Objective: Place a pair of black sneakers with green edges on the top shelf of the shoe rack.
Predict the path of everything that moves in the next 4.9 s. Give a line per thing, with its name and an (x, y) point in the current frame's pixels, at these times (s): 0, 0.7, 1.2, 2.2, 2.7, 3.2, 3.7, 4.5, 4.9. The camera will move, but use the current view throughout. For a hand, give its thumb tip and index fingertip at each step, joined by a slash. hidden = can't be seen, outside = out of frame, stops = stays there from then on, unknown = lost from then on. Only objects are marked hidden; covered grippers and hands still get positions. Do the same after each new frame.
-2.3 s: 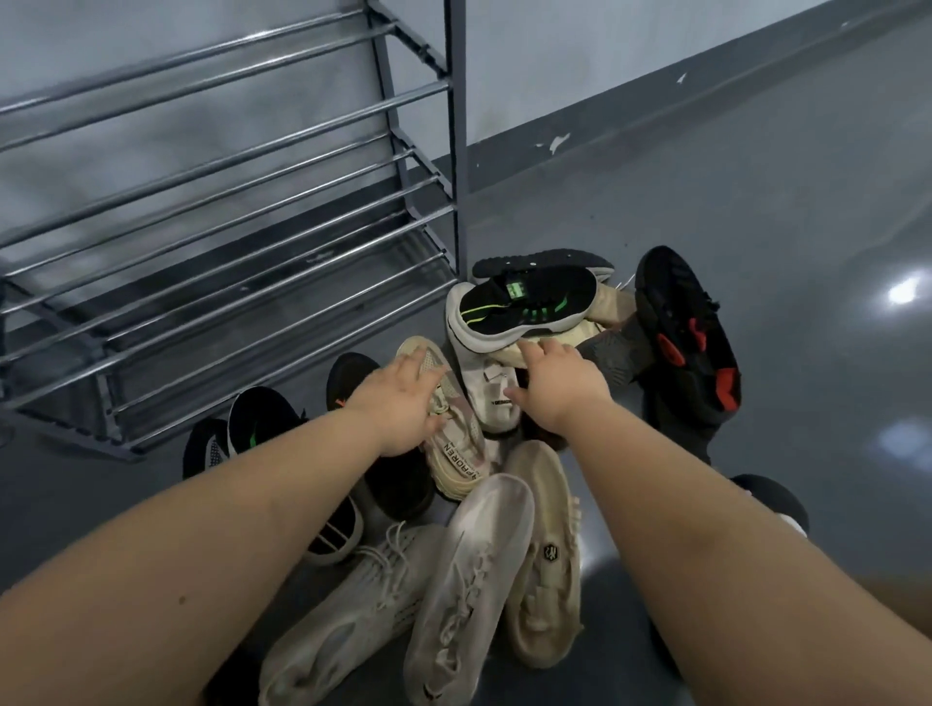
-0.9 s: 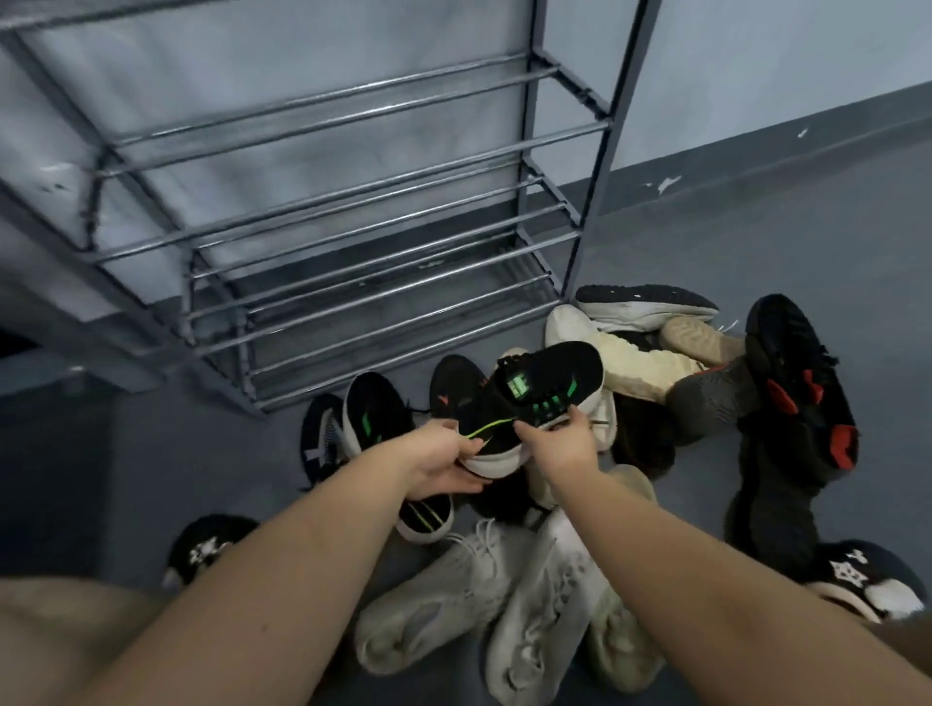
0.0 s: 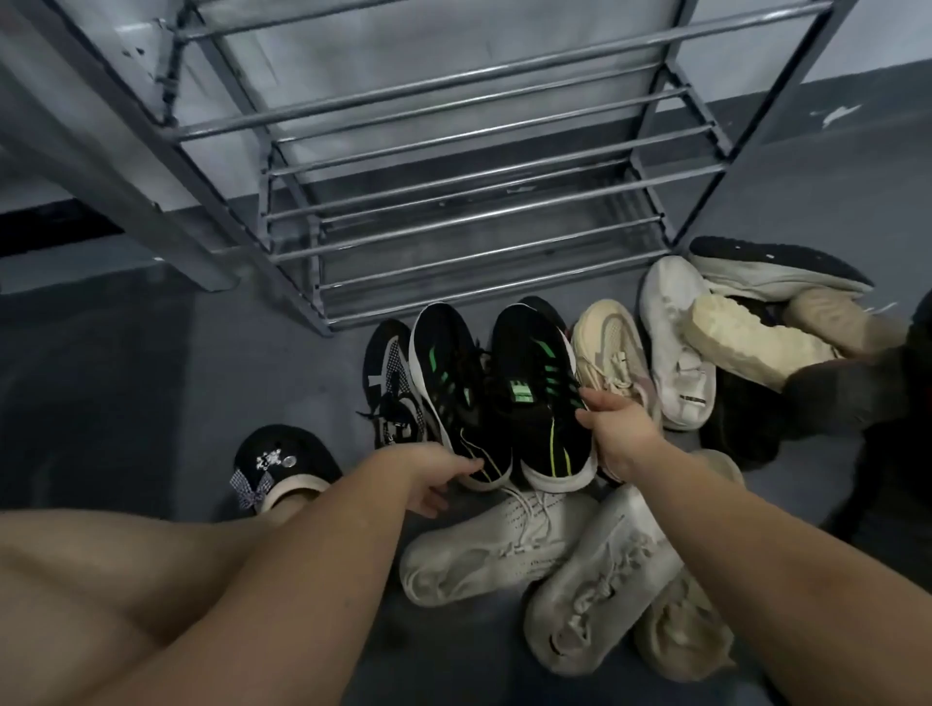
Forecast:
black sneaker with green accents: (540, 396) (541, 393) (561, 353) outside outside outside outside outside outside
black sneaker with green accents: (456, 393) (462, 387) (482, 401) hidden outside outside outside outside outside
left hand: (484, 463)/(452, 467) (482, 427)/(476, 435) (476, 425)/(489, 442) unknown
right hand: (577, 423)/(578, 400) (532, 439)/(573, 397) (567, 394)/(585, 360) unknown

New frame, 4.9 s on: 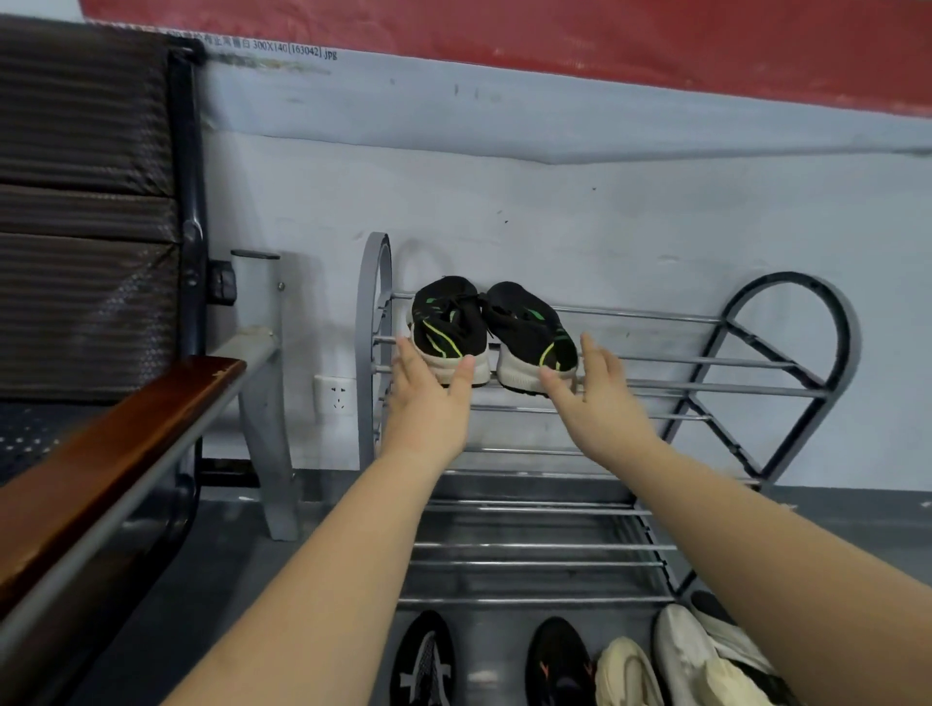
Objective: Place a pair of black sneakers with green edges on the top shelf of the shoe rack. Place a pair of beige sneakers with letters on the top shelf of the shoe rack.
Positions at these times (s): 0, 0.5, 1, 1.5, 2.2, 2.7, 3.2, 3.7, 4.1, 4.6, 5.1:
beige sneaker with letters: (732, 686) (732, 686) (732, 686) (732, 686) (732, 686) outside (769, 702) (725, 652) (765, 647) (744, 620) (691, 695)
left hand: (468, 353)/(400, 331) (577, 588)/(525, 511) outside/(713, 634) outside/(747, 701) (729, 693)/(705, 648) (720, 694)/(694, 670) (744, 671)/(723, 643) (722, 622)/(726, 598) (780, 685)/(794, 603) (732, 625)/(737, 653) outside
right hand: (542, 365)/(582, 328) (603, 591)/(631, 505) outside/(797, 689) outside outside/(772, 679) (734, 689)/(757, 671) (755, 659)/(769, 665) (772, 611)/(734, 605) (774, 564)/(704, 602) (750, 643)/(729, 595) outside

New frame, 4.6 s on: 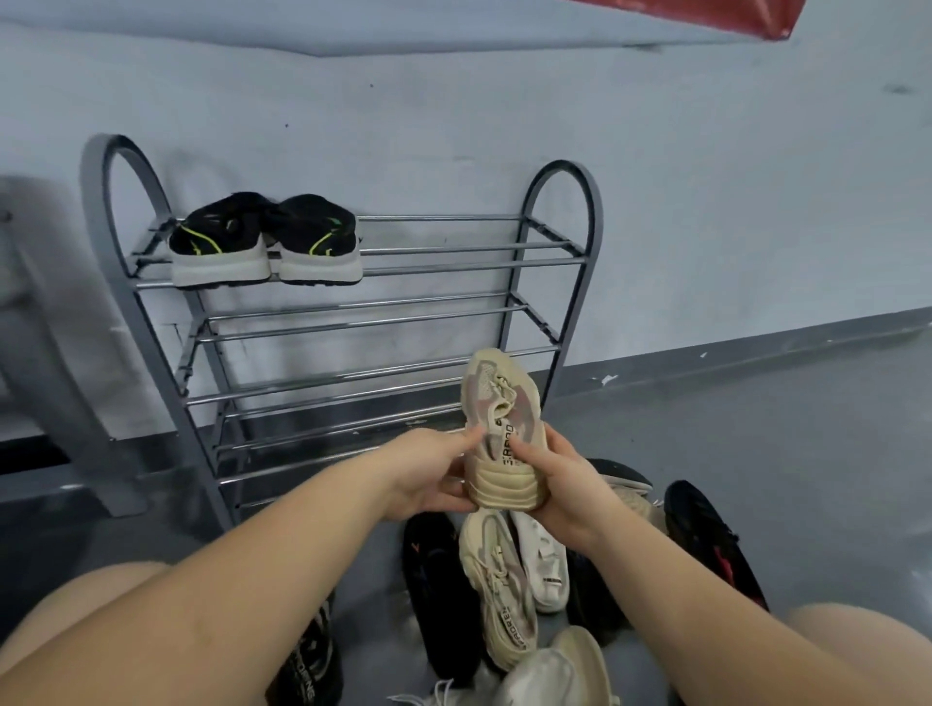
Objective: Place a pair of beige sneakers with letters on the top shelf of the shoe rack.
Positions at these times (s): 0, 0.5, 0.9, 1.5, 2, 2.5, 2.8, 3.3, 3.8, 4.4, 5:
beige sneaker with letters: (502, 428) (488, 503) (523, 594) (567, 561) (566, 567) (569, 567) (569, 564) (552, 545) (526, 514) (592, 364) (580, 258)
beige sneaker with letters: (498, 585) (498, 585) (498, 585) (498, 585) (494, 581) (499, 571) (500, 564) (493, 540) (456, 518) (503, 365) (499, 264)
left hand: (489, 431)/(501, 454) (465, 534)/(479, 527) (507, 624)/(506, 612) (501, 601)/(485, 612) (518, 624)/(479, 633) (526, 612)/(491, 621) (525, 610)/(487, 599) (490, 585)/(493, 569) (454, 568)/(459, 547) (505, 401)/(510, 393) (499, 272)/(506, 279)
right hand: (504, 441)/(504, 419) (483, 522)/(482, 529) (520, 626)/(517, 626) (567, 593)/(578, 576) (571, 602)/(576, 591) (572, 614)/(583, 614) (573, 609)/(581, 605) (565, 595)/(566, 576) (543, 566)/(545, 544) (617, 404)/(607, 393) (612, 276)/(605, 279)

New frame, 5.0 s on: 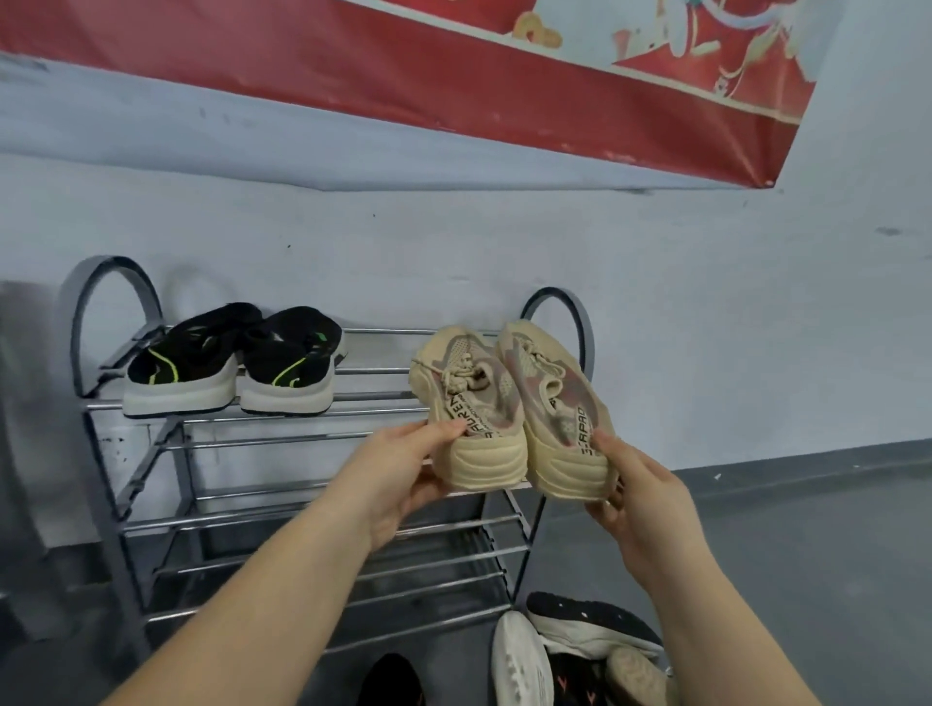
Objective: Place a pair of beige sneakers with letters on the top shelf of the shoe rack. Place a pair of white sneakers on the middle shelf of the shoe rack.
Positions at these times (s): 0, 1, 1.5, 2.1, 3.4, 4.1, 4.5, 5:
beige sneaker with letters: (556, 410) (508, 351) (502, 350) (504, 358) (507, 375) hidden hidden hidden
beige sneaker with letters: (470, 408) (445, 351) (446, 353) (446, 354) (443, 366) hidden hidden hidden
white sneaker: (521, 664) (521, 664) (521, 664) (521, 664) (521, 664) (521, 664) (521, 664) outside
left hand: (467, 422)/(474, 429) (435, 352)/(435, 344) (434, 343)/(433, 345) (438, 345)/(437, 351) (401, 692)/(410, 601) outside/(473, 705) outside outside
right hand: (592, 432)/(585, 434) (540, 360)/(528, 368) (535, 344)/(524, 366) (532, 352)/(545, 359) outside/(543, 642) outside outside outside

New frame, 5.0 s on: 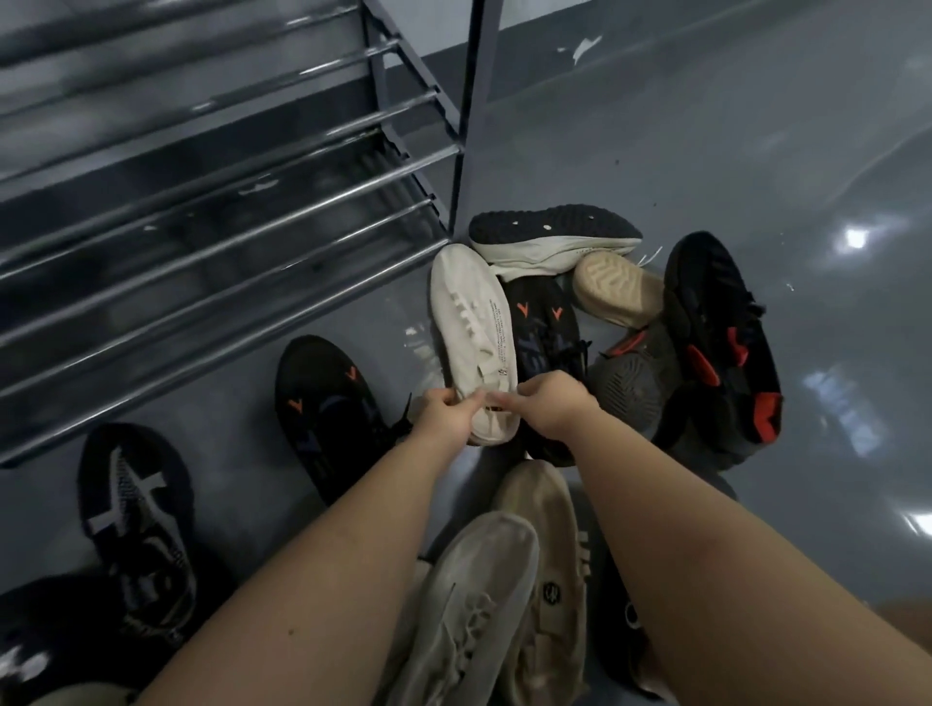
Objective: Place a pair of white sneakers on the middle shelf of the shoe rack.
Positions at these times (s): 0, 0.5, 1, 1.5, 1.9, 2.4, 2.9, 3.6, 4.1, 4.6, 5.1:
white sneaker: (475, 341) (448, 365) (370, 452) (374, 432) (513, 455) (527, 489) (535, 489) (449, 438) (388, 455) stops
white sneaker: (469, 614) (469, 614) (469, 614) (469, 614) (469, 614) (440, 625) (460, 629) (282, 547) (290, 540) stops
left hand: (480, 386)/(469, 396) (423, 439)/(422, 412) (309, 666)/(297, 586) outside/(292, 609) outside/(378, 635) (418, 700)/(418, 667) (459, 662)/(438, 618) (223, 622)/(234, 587) (238, 591)/(254, 578) (279, 638)/(280, 637) (316, 660)/(263, 633)
right hand: (485, 392)/(512, 416) (440, 429)/(446, 424) (339, 657)/(352, 594) (353, 682)/(356, 641) (528, 646)/(534, 588) (541, 634)/(552, 605) (558, 625)/(557, 594) (451, 608)/(451, 570) (376, 592)/(394, 544) (369, 603)/(415, 528) (357, 622)/(413, 540)

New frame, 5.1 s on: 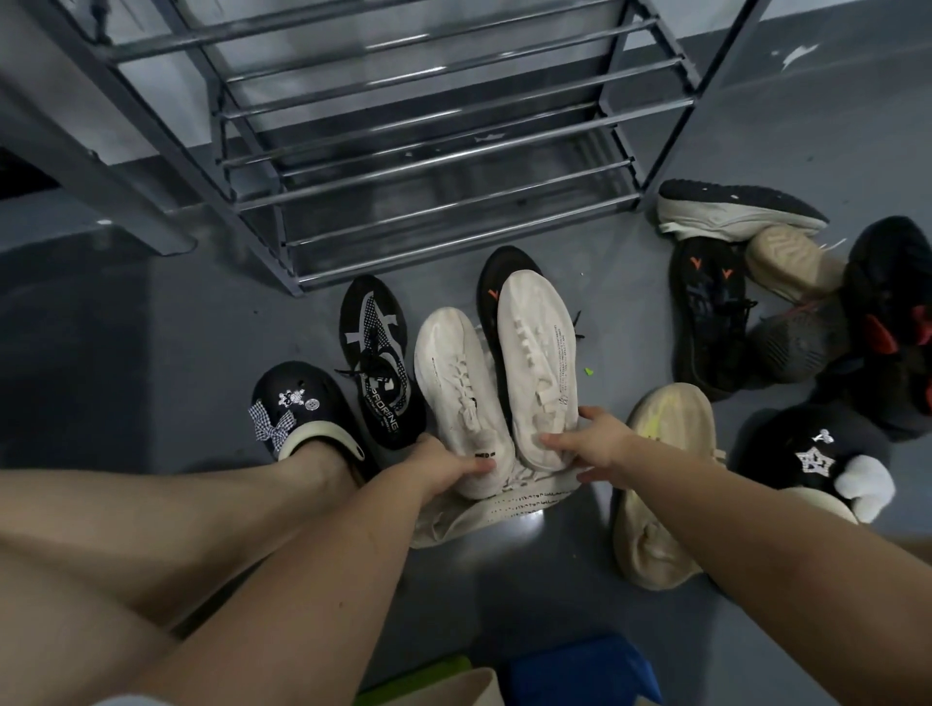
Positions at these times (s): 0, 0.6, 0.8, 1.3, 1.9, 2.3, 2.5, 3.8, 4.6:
white sneaker: (537, 368) (555, 363) (567, 341) (687, 255) outside outside outside outside outside
white sneaker: (463, 400) (473, 378) (471, 354) (535, 291) outside outside outside outside outside
left hand: (495, 458)/(444, 444) (497, 409)/(482, 403) (485, 387)/(482, 379) (543, 333)/(534, 319) (437, 35)/(448, 50) outside outside (204, 0)/outside (293, 9)/outside
right hand: (533, 438)/(570, 412) (560, 399)/(564, 402) (570, 374)/(570, 382) (679, 312)/(675, 322) outside/(670, 37) outside outside outside (348, 82)/outside

